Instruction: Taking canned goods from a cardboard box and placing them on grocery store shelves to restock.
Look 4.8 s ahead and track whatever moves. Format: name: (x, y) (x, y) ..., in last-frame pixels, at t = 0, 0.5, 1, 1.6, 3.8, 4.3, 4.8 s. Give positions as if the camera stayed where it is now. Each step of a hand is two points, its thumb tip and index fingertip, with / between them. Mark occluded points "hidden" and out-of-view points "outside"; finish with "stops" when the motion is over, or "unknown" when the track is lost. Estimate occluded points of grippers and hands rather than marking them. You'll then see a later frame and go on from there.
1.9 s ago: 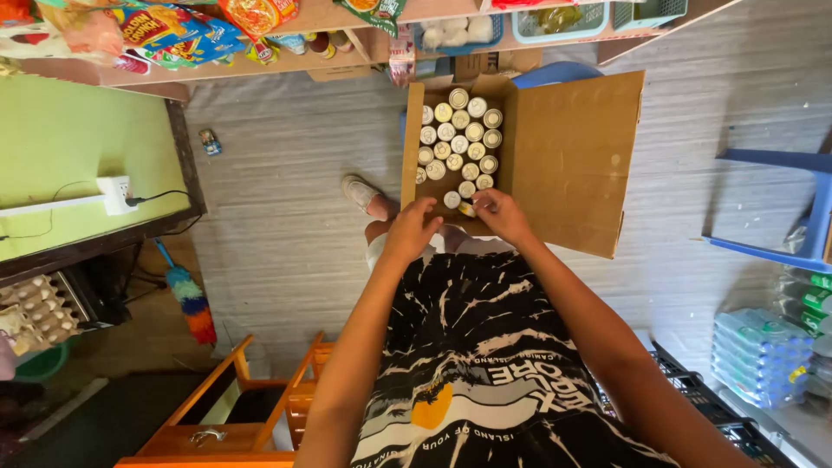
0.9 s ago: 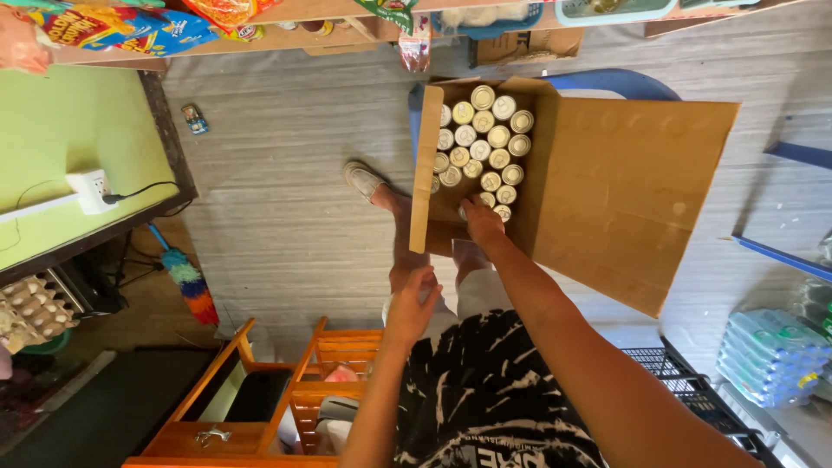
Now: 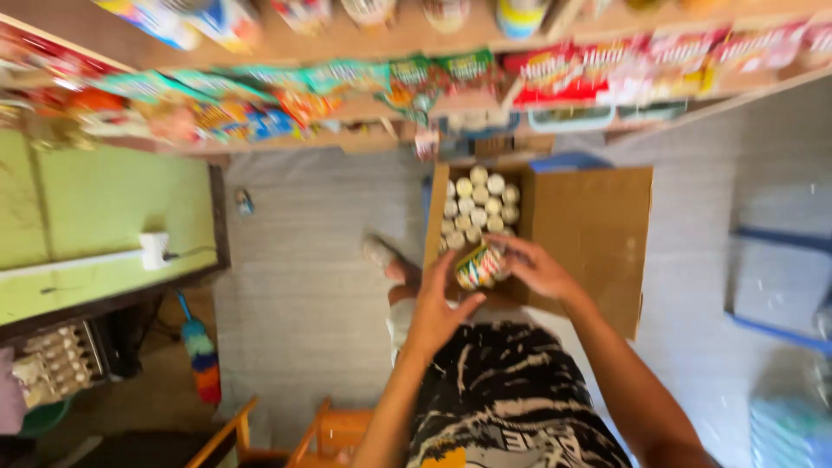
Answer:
Young's Town sardine can: (478, 266) (466, 297) (430, 328) outside hidden hidden hidden
left hand: (481, 294)/(451, 249) (480, 332)/(452, 275) (451, 352)/(413, 286) outside (292, 58)/(263, 50) (413, 284)/(402, 270) (403, 284)/(395, 272)
right hand: (506, 265)/(489, 238) (480, 297)/(478, 258) (476, 321)/(476, 266) (485, 359)/(474, 321) (480, 290)/(473, 273) (475, 252)/(476, 246) (461, 185)/(487, 175)

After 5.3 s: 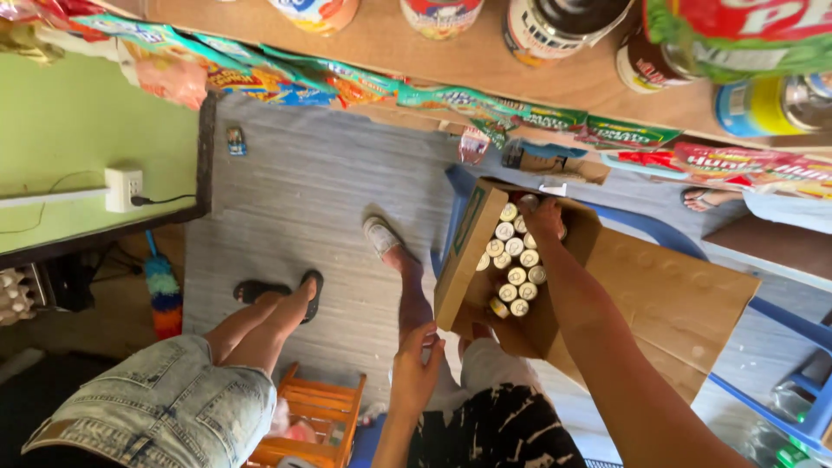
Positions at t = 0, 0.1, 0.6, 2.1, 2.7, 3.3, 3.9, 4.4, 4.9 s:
orange-labelled can: (529, 204) (527, 208) (539, 225) outside hidden hidden hidden hidden hidden
left hand: (440, 341)/(431, 323) (441, 344)/(433, 325) (463, 350)/(455, 332) outside outside outside outside (521, 448)/(516, 410) (498, 409)/(493, 374)
right hand: (516, 203)/(551, 197) (510, 207)/(547, 202) (553, 231)/(563, 236) outside unknown

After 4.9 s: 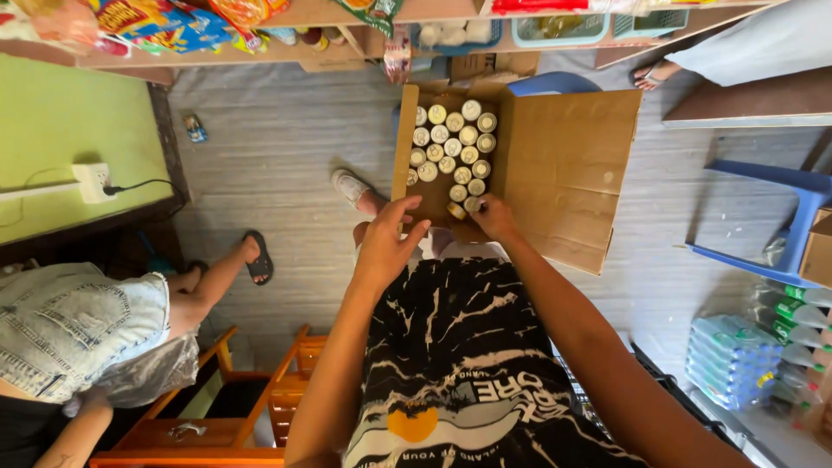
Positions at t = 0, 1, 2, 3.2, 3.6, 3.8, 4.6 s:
short yellow can: (456, 211) (454, 207) (493, 210) (534, 233) (543, 236) (593, 200) outside
left hand: (428, 225)/(418, 198) (420, 221)/(411, 204) (492, 257)/(499, 204) (530, 294)/(545, 257) (537, 294)/(561, 263) (559, 292)/(579, 244) (505, 250)/(508, 213)
right hand: (471, 211)/(479, 200) (455, 209)/(459, 207) (547, 220)/(536, 238) (597, 264)/(546, 230) (550, 296)/(577, 244) (597, 263)/(644, 225) outside

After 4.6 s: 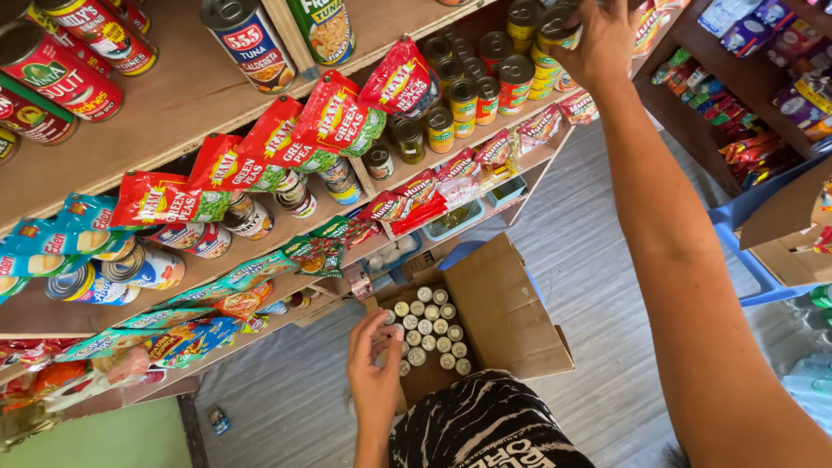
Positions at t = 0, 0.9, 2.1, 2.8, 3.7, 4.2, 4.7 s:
short yellow can: (559, 29) (543, 36) hidden hidden hidden hidden hidden
red Family's sardine can: (463, 367) (463, 367) (463, 367) (453, 371) (448, 355) (408, 331) (381, 342)
left hand: (400, 335)/(387, 313) (397, 336)/(384, 315) (396, 341)/(383, 322) (396, 370)/(386, 354) (404, 368)/(389, 342) (390, 361)/(359, 336) (355, 390)/(310, 354)
right hand: (558, 49)/(576, 18) (530, 53)/(560, 22) (438, 310)/(436, 296) (439, 376)/(456, 351) (447, 341)/(449, 339) (399, 341)/(391, 319) (370, 378)/(355, 338)

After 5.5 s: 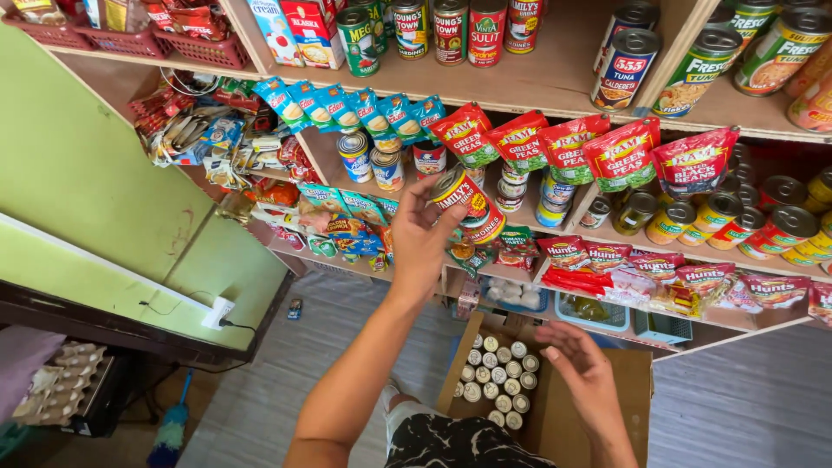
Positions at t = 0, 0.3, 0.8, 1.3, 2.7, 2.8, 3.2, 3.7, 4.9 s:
red Family's sardine can: (467, 207) (478, 217) (483, 107) (544, 34) hidden hidden hidden hidden hidden
red Family's sardine can: (458, 389) (458, 389) (458, 389) (458, 389) (458, 389) (458, 389) (458, 389) (464, 382) (486, 367)
left hand: (464, 211)/(445, 181) (472, 215)/(454, 184) (485, 112)/(463, 80) (545, 39)/outside (472, 398)/(470, 390) (467, 401)/(465, 391) (457, 396)/(454, 386) (442, 397)/(439, 390) (475, 364)/(465, 330)
right hand: (549, 354)/(552, 325) (556, 359)/(556, 333) (555, 363)/(553, 340) (557, 380)/(553, 357) (533, 383)/(528, 382) (520, 385)/(516, 385) (462, 385)/(465, 375) (457, 385)/(455, 373) (500, 362)/(505, 340)

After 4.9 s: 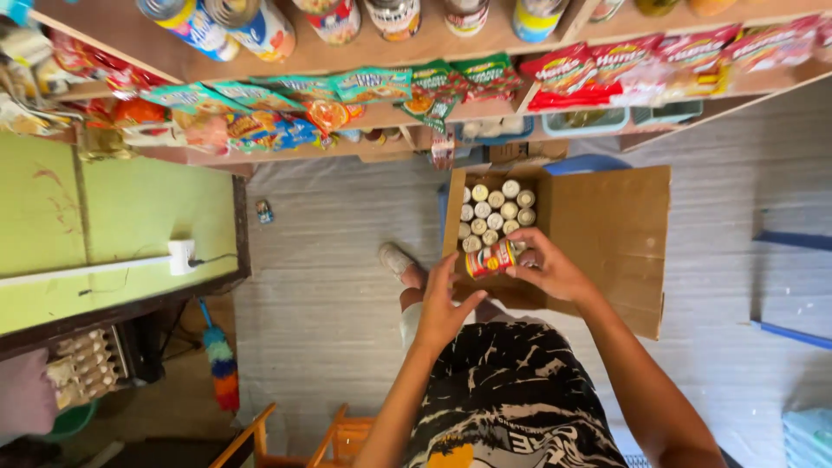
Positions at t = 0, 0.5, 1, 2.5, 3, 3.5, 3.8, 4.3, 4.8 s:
red Family's sardine can: (490, 259) (496, 276) (504, 276) outside hidden hidden hidden hidden hidden
left hand: (482, 294)/(458, 256) (507, 310)/(475, 279) (520, 328)/(490, 254) outside unknown
right hand: (510, 270)/(510, 240) (507, 281)/(501, 243) (517, 290)/(512, 242) (552, 297)/(543, 263) (542, 297)/(533, 269) (537, 274)/(532, 252) (520, 271)/(518, 259) (487, 288)/(491, 263) (481, 278)/(487, 260)

